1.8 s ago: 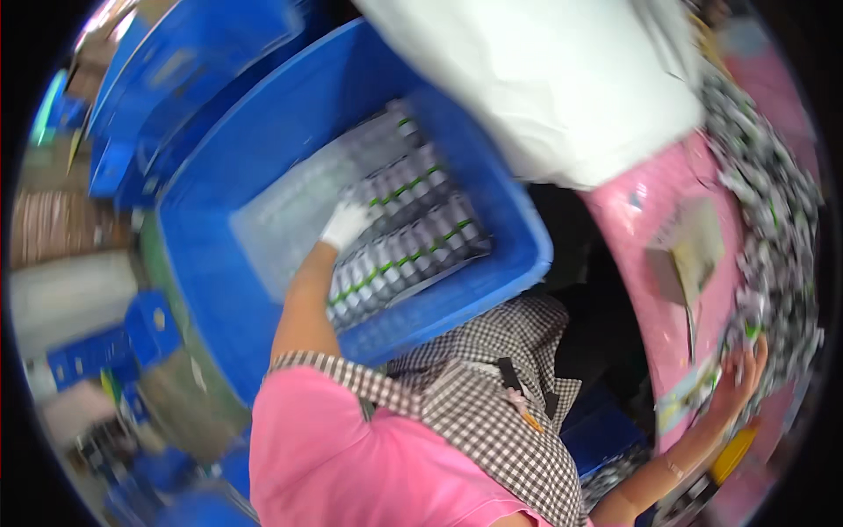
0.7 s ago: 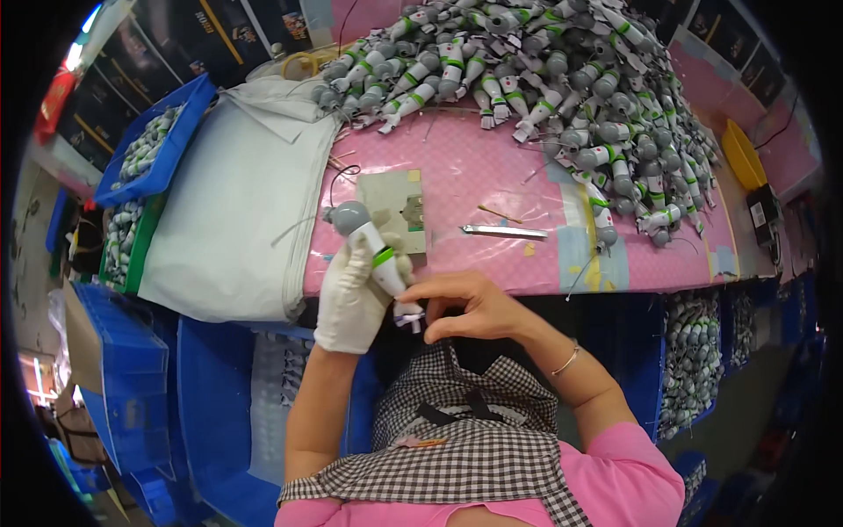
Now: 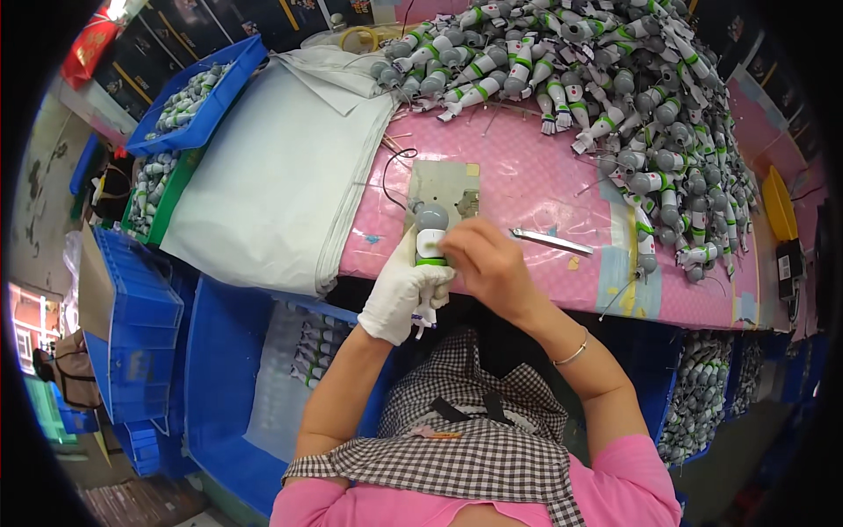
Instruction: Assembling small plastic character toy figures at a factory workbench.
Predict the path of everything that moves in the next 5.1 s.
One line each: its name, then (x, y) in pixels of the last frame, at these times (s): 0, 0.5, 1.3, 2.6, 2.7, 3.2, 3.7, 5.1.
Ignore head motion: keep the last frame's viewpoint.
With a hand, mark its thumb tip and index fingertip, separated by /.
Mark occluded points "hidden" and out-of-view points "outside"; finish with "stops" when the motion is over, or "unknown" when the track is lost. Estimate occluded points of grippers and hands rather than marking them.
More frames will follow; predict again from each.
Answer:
white and green toy figure with gray head: (429, 257) (433, 261) (431, 256) (419, 261) (412, 257) (433, 280) (446, 304) (411, 256)
thin wooden cotton swab: (445, 246) (447, 246) (441, 226) (524, 206) (548, 206) (556, 229) stops
left hand: (450, 272)/(445, 238) (451, 280)/(444, 237) (451, 277)/(445, 232) (395, 233)/(431, 235) (378, 228)/(428, 222) (411, 225)/(483, 237) (420, 244)/(493, 261) (390, 232)/(413, 231)
right hand: (451, 247)/(451, 240) (460, 253)/(454, 240) (456, 235)/(451, 222) (526, 213)/(524, 206) (546, 208)/(545, 201) (491, 209)/(477, 218) (527, 196)/(511, 184) (508, 213)/(493, 197)

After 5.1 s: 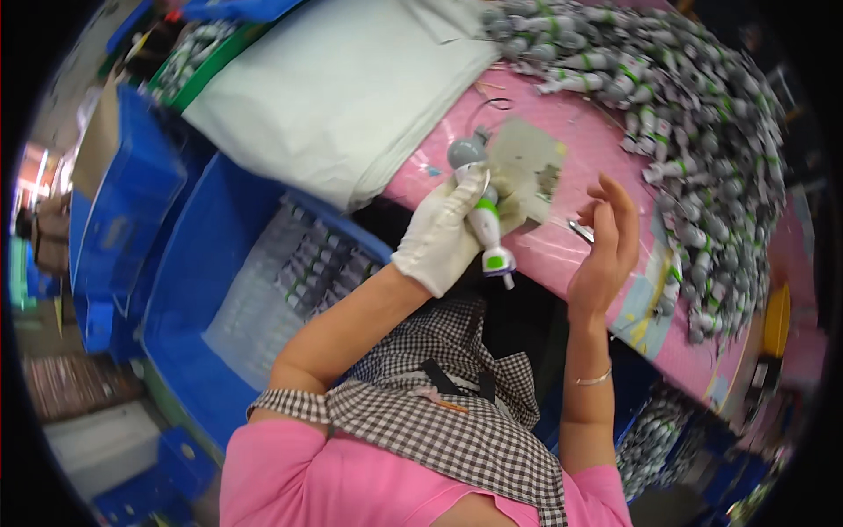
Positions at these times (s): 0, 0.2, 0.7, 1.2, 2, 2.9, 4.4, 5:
white and green toy figure with gray head: (482, 204) (443, 241) (242, 376) (245, 363) hidden hidden hidden hidden
white and green toy figure with gray head: (673, 277) hidden hidden hidden (674, 276) (532, 182) (493, 218) (494, 219)
left hand: (472, 171)/(493, 180) (438, 200)/(463, 203) (261, 366)/(255, 362) (261, 373)/(262, 372) (359, 207)/(355, 181) (500, 137)/(531, 140) (517, 186)/(525, 198) (515, 188)/(525, 197)
right hand: (595, 204)/(583, 183) (464, 271)/(454, 240) (505, 247)/(495, 231) (598, 251)/(595, 234) (672, 305)/(689, 294) (558, 282)/(557, 213) (556, 187)/(552, 201) (558, 189)/(553, 204)

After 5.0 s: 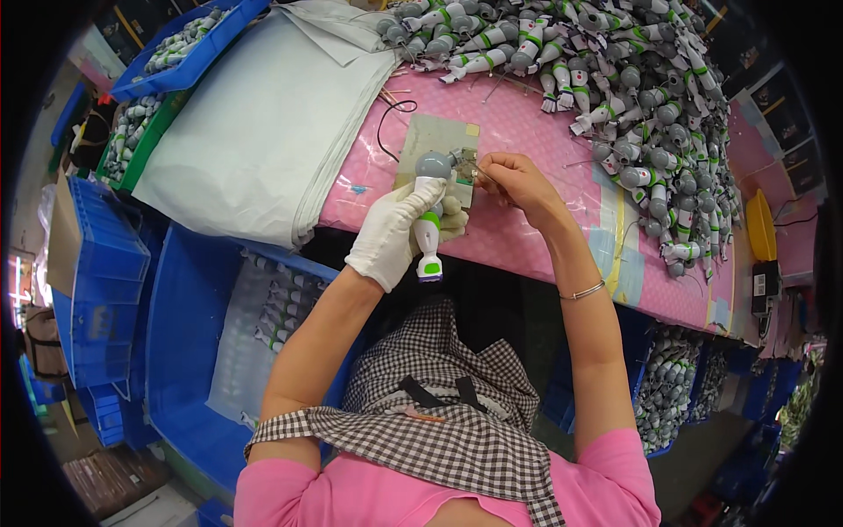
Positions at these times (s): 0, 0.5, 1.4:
white and green toy figure with gray head: (428, 216) (413, 230) (271, 364)
left hand: (432, 181)/(448, 187) (416, 195)/(437, 200) (281, 369)/(284, 368)
right hand: (483, 169)/(482, 185) (493, 142)/(491, 151) (607, 59)/(606, 47)

